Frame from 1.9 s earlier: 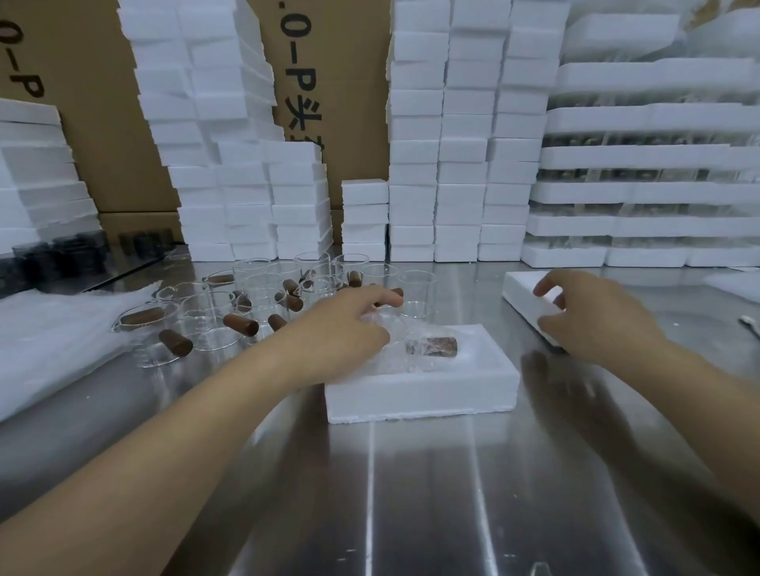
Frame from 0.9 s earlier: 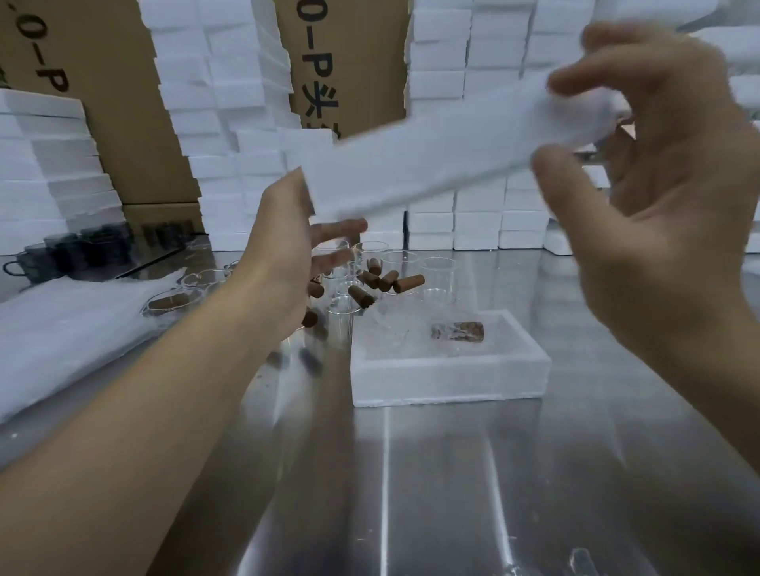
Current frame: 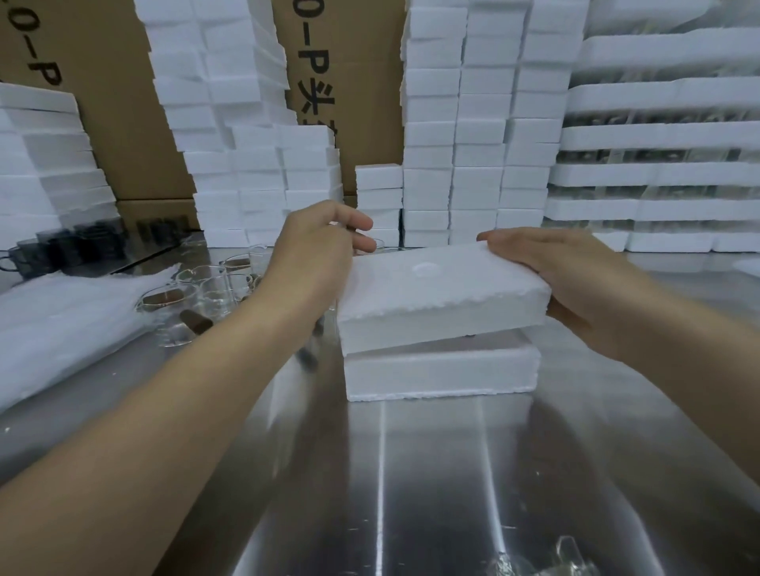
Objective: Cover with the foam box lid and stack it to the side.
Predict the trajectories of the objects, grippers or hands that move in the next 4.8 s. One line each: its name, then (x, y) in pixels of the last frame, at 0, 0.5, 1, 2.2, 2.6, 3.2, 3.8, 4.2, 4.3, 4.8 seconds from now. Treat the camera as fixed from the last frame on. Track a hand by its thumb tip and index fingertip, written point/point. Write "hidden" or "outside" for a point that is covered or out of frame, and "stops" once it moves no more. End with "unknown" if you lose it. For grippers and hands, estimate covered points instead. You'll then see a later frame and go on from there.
white foam box lid: (442, 293) (440, 301) (442, 311) (445, 312) (443, 311) (440, 257) (431, 208) (405, 200) (373, 180) hidden
white foam box base: (442, 369) (442, 369) (442, 369) (442, 369) (438, 372) (417, 304) (393, 230) (398, 216) (399, 213) hidden
left hand: (326, 248)/(368, 225) (351, 268)/(388, 250) (366, 274)/(396, 270) (401, 272)/(394, 263) (390, 279)/(371, 303) (364, 228)/(370, 258) (433, 169)/(362, 188) (404, 214)/(389, 192) (372, 196)/(370, 170) unknown
right hand: (492, 241)/(479, 242) (488, 264)/(477, 276) (473, 272)/(474, 294) unknown

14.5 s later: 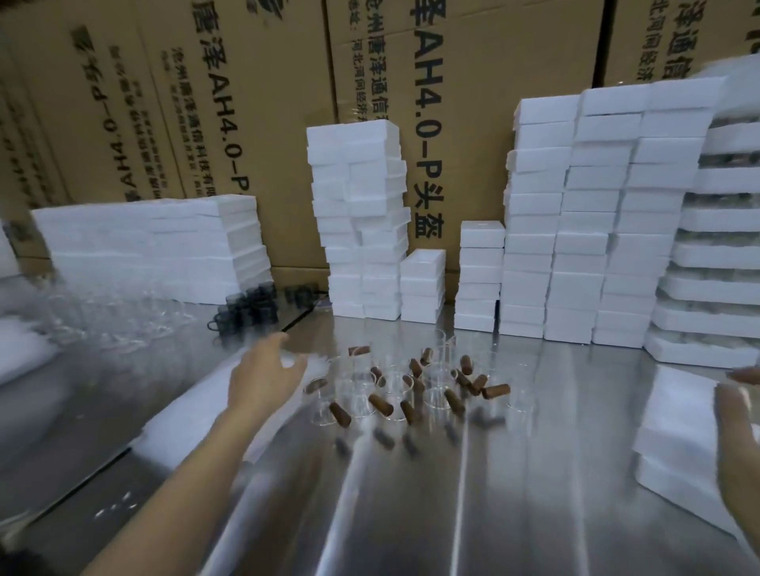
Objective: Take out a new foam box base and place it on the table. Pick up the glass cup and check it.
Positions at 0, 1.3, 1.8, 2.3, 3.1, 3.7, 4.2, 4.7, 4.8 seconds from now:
pair of white foam box halves: (695, 445) (717, 453) stops
clear bubble wrap bag: (220, 410) hidden (513, 525) stops
glass cup with wooden handle: (521, 388) (521, 388) (511, 394) (515, 385) (546, 369) (554, 355) (539, 360) (532, 362) (542, 359)

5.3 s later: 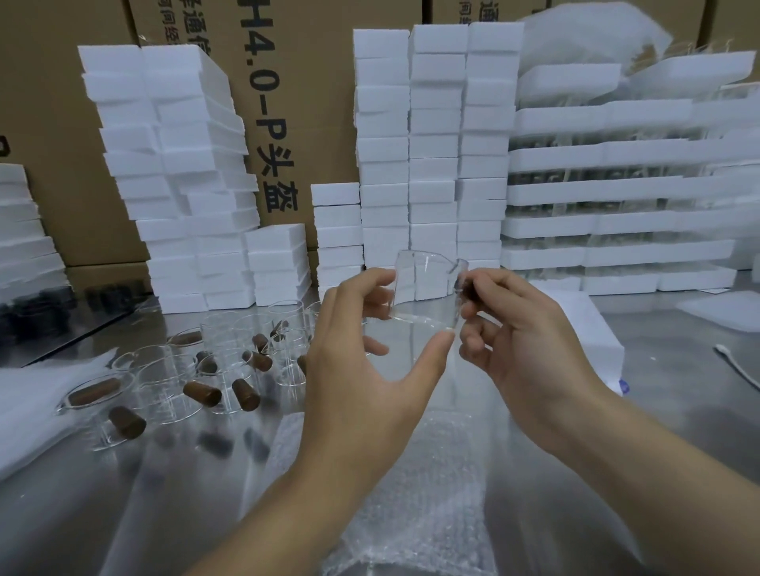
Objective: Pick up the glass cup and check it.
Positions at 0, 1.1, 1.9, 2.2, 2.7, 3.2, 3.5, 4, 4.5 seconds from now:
glass cup with wooden handle: (426, 290) (448, 324) (425, 313) (425, 299) (418, 314) (406, 309) (404, 333) (390, 323) (389, 322)
left hand: (449, 335)/(399, 271) (444, 325)/(411, 285) (432, 351)/(404, 289) (426, 339)/(347, 240) (422, 354)/(401, 286) (422, 364)/(393, 299) (423, 371)/(408, 293) (406, 356)/(377, 297) (411, 360)/(371, 283)
right hand: (473, 279)/(456, 290) (490, 272)/(483, 308) (421, 350)/(435, 290) (425, 342)/(448, 287) (424, 356)/(446, 270) (419, 352)/(428, 282) (416, 369)/(414, 297) (444, 333)/(439, 313) (447, 337)/(441, 320)

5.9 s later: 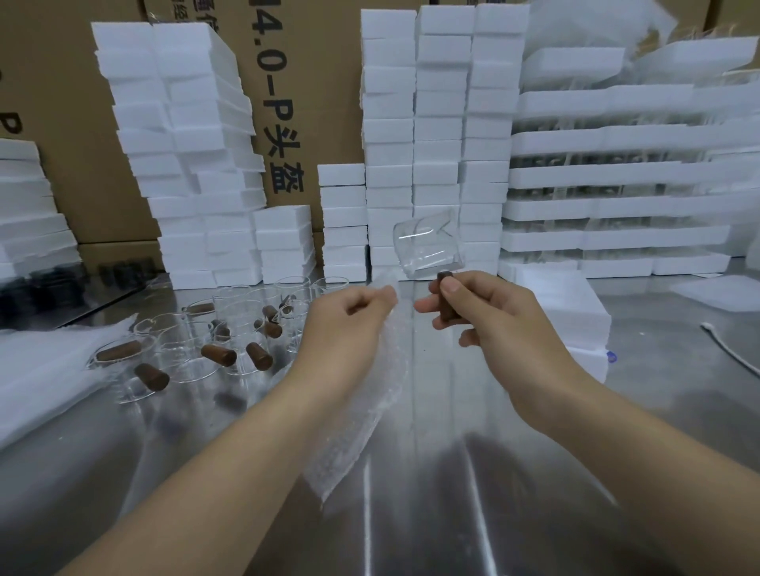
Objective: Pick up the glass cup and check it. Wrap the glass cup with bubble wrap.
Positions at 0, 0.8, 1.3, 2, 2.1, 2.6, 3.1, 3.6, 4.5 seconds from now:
clear bubble wrap bag: (366, 394) (382, 398) (375, 327) (369, 243) (405, 224) (437, 268) (424, 293) (423, 300) (394, 300)
glass cup with wooden handle: (426, 246) (439, 228) (401, 277) (420, 252) (444, 243) (434, 243) (407, 257) (399, 267) (359, 261)
left hand: (388, 288)/(393, 309) (422, 304)/(420, 306) (352, 256)/(345, 251) (463, 316)/(475, 296) (459, 318)/(473, 290) (414, 247)/(403, 228) (405, 267)/(375, 237) (400, 262)/(387, 247) (352, 253)/(362, 266)
right hand: (449, 280)/(432, 291) (459, 274)/(443, 281) (436, 299)/(428, 320) (447, 320)/(459, 313) (453, 305)/(467, 299) (438, 298)/(423, 303) (409, 311)/(393, 308) (410, 308)/(393, 298) (445, 318)/(424, 328)

